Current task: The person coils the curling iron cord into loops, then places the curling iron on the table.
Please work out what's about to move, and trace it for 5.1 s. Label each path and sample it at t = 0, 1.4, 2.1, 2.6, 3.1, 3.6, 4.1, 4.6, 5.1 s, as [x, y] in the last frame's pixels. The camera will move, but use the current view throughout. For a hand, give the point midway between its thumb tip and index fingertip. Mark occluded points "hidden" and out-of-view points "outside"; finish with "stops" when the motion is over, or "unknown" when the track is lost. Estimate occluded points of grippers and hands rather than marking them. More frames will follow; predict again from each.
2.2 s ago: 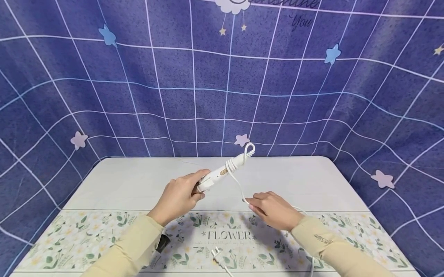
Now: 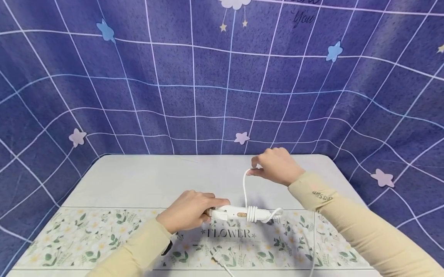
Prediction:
white curling iron with cord: [228, 213] [217, 197] [215, 188] [212, 184] [210, 179] [217, 182] [222, 193] [224, 201] [226, 210]
left hand: [211, 209] [203, 197] [202, 191] [201, 187] [200, 181] [207, 184] [211, 194] [211, 198] [211, 203]
right hand: [248, 173] [240, 193] [239, 204] [240, 205] [246, 207] [241, 200] [246, 193] [246, 175] [243, 175]

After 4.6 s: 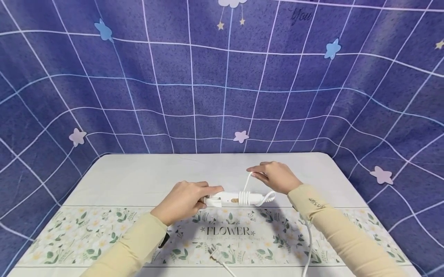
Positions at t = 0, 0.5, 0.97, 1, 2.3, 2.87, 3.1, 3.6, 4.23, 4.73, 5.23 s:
white curling iron with cord: [223, 199] [225, 208] [222, 201] [222, 200] [218, 190] [216, 182] [214, 179] [210, 175] [213, 173] [223, 183] [227, 199]
left hand: [209, 197] [210, 202] [207, 197] [207, 196] [206, 191] [205, 184] [203, 182] [201, 177] [206, 177] [215, 185] [221, 198]
right hand: [245, 173] [241, 173] [238, 175] [238, 175] [233, 200] [239, 197] [243, 204] [245, 215] [247, 215] [247, 205] unknown

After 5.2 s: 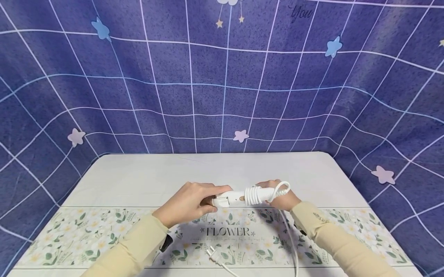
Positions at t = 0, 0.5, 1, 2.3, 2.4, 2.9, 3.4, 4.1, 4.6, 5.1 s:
white curling iron with cord: [227, 199] [229, 206] [231, 213] [221, 202] [222, 202] [218, 193] [214, 185] [211, 177] [208, 172] [207, 169]
left hand: [220, 199] [219, 205] [217, 208] [209, 200] [209, 199] [206, 193] [203, 187] [201, 179] [198, 175] [197, 172]

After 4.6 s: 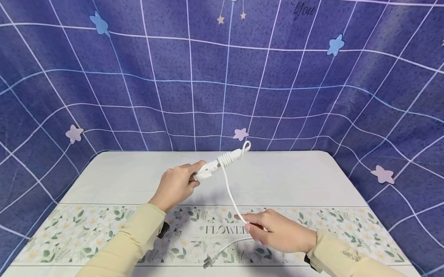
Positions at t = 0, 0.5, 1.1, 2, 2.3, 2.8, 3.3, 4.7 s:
white curling iron with cord: [207, 170] [207, 167] [214, 172] [230, 202] [232, 210] [230, 213] [223, 205] [216, 179]
left hand: [198, 174] [197, 171] [206, 175] [220, 199] [217, 204] [216, 208] [212, 202] [205, 181]
right hand: [235, 222] [238, 226] [240, 212] [247, 184] [249, 177] [247, 169] [242, 177] [237, 204]

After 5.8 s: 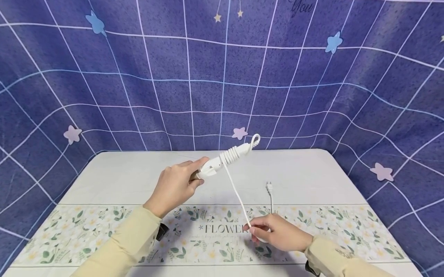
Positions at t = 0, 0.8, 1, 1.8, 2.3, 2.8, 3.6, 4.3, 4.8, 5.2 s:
white curling iron with cord: [210, 167] [224, 187] [226, 195] [224, 207] [219, 195] [216, 185] [215, 182] [212, 175] [213, 173] [219, 177]
left hand: [202, 171] [216, 188] [218, 194] [212, 202] [208, 194] [206, 185] [205, 183] [205, 177] [205, 175] [210, 179]
right hand: [243, 233] [249, 198] [252, 187] [246, 166] [237, 177] [234, 196] [233, 207] [236, 217] [241, 223] [243, 214]

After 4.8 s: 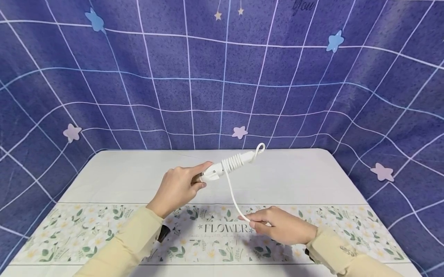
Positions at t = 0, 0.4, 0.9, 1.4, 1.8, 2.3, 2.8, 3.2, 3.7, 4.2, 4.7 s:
white curling iron with cord: [213, 172] [218, 177] [225, 189] [229, 208] [227, 211] [224, 205] [220, 190] [216, 176] [210, 170] [210, 168] [208, 164]
left hand: [205, 174] [210, 178] [217, 190] [219, 205] [215, 206] [214, 200] [211, 190] [208, 178] [203, 172] [202, 170] [201, 167]
right hand: [240, 222] [242, 214] [246, 195] [242, 180] [245, 174] [239, 179] [236, 186] [230, 185] [231, 184] [232, 207] [238, 222]

